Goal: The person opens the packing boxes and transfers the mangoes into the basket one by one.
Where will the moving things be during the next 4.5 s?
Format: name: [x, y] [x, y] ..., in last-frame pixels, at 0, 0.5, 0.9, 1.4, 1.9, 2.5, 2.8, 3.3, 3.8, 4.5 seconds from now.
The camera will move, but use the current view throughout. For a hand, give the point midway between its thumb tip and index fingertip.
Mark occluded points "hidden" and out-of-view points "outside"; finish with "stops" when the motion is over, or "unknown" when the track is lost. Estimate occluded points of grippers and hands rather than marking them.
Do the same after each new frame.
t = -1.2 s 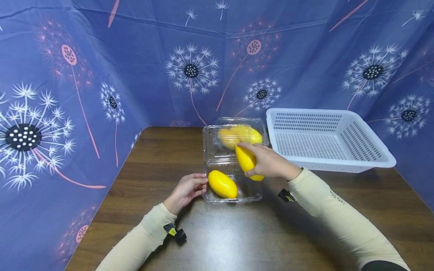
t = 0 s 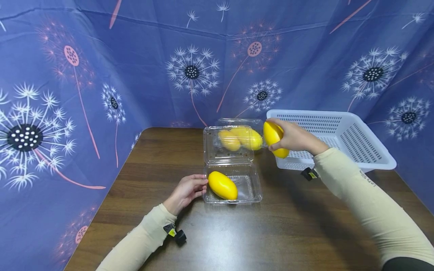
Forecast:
yellow mango: [275, 139] [285, 132] [289, 129] [290, 127] [288, 127] [288, 130] [288, 132] [285, 135] [282, 138] [282, 137]
right hand: [273, 134] [283, 127] [287, 123] [288, 122] [286, 122] [287, 126] [288, 128] [285, 134] [282, 137] [286, 135]

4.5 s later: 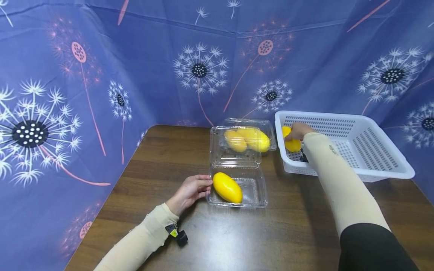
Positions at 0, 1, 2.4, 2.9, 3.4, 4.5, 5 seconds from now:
right hand: [295, 138] [300, 132] [279, 130] [270, 140] [261, 149] [244, 169] [234, 181]

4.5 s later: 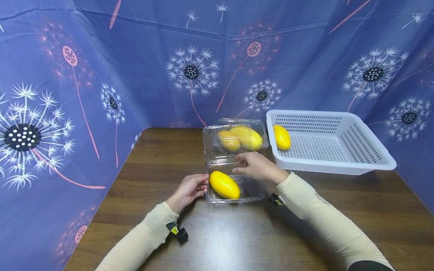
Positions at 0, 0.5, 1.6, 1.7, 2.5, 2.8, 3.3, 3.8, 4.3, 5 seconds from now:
yellow mango: [224, 185] [224, 185] [224, 185] [225, 185] [229, 185] [231, 184] [235, 178] [239, 171] [242, 165] [251, 154]
right hand: [238, 167] [228, 179] [221, 184] [221, 184] [225, 184] [227, 181] [230, 174] [235, 167] [238, 160] [248, 148]

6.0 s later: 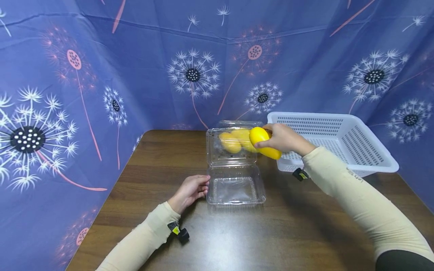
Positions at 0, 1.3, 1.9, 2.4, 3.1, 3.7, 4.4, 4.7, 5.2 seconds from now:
yellow mango: [265, 143] [282, 127] [288, 125] [291, 125] [295, 128] [297, 129] [300, 135] [300, 138] [300, 139]
right hand: [263, 138] [282, 121] [290, 119] [292, 121] [298, 125] [300, 127] [304, 132] [304, 134] [302, 136]

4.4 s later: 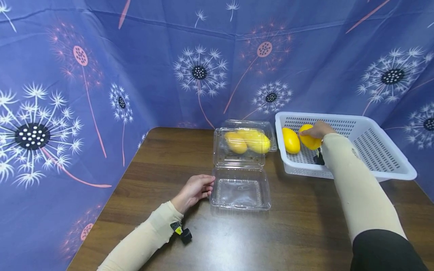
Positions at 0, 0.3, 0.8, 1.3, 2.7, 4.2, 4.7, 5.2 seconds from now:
right hand: [314, 133] [313, 136] [312, 138] [312, 137] [312, 125] [298, 124] [290, 131] [283, 144]

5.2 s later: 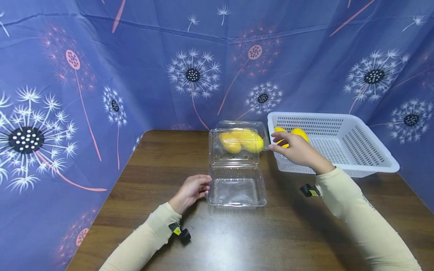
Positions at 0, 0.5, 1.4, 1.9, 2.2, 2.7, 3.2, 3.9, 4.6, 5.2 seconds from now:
clear plastic clamshell box: [235, 169] [235, 169] [235, 169] [235, 169] [237, 171] [238, 171] [237, 170] [233, 165] [216, 155] [195, 153]
right hand: [276, 142] [269, 156] [267, 171] [270, 175] [269, 179] [267, 185] [267, 184] [263, 178] [245, 163] [221, 157]

